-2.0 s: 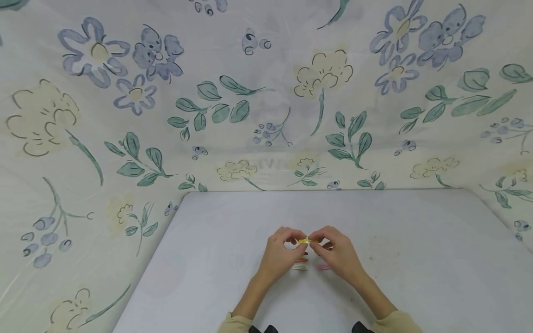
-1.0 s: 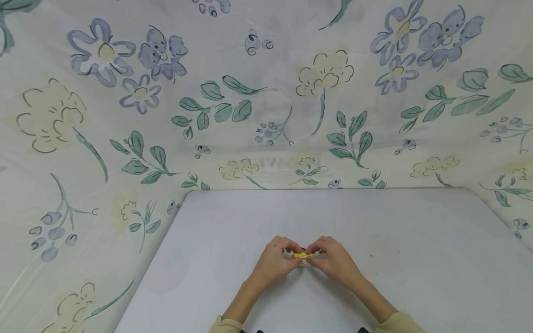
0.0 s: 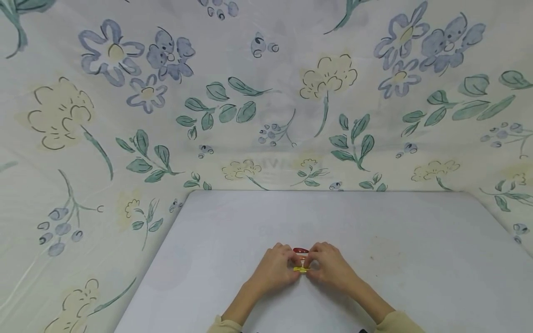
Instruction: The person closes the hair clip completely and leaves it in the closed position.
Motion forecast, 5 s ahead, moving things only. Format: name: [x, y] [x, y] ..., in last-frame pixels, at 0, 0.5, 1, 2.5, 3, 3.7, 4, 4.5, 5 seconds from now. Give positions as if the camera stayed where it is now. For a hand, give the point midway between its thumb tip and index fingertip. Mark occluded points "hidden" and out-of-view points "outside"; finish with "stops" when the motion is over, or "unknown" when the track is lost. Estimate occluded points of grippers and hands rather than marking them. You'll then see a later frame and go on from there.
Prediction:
left hand: [284, 269] [284, 269] [284, 264] [311, 242] [312, 249] stops
right hand: [294, 269] [294, 268] [298, 262] [324, 242] [320, 248] stops

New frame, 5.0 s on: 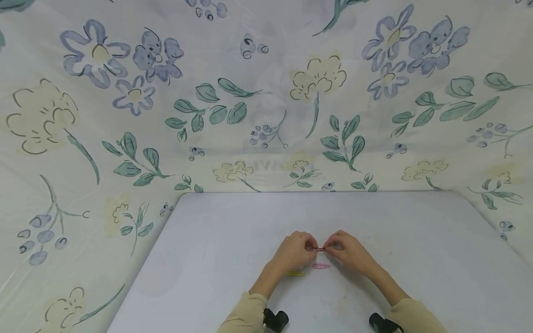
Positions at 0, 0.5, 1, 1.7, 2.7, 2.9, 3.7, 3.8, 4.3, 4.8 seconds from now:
dark red snap hair clip: [321, 249] [318, 240] [314, 229] [313, 224] [310, 226] stops
left hand: [301, 249] [298, 241] [297, 230] [296, 226] [292, 227] [293, 228] stops
right hand: [311, 248] [308, 240] [306, 228] [305, 222] [302, 227] stops

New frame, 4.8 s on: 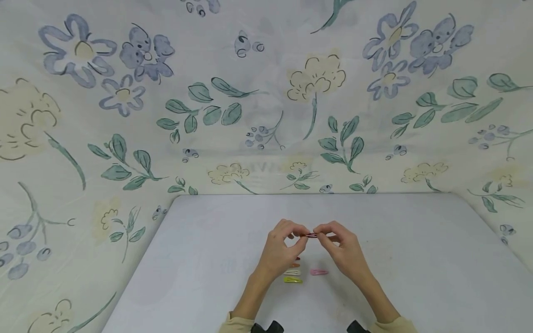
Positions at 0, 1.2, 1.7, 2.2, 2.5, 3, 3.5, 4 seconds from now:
dark red snap hair clip: [309, 235] [310, 235] [313, 238] [317, 245] [317, 249] [317, 255] [317, 260] [316, 259]
left hand: [294, 235] [294, 236] [294, 238] [299, 245] [298, 249] [298, 255] stops
right hand: [302, 232] [299, 236] [302, 240] [306, 246] [305, 250] [305, 256] stops

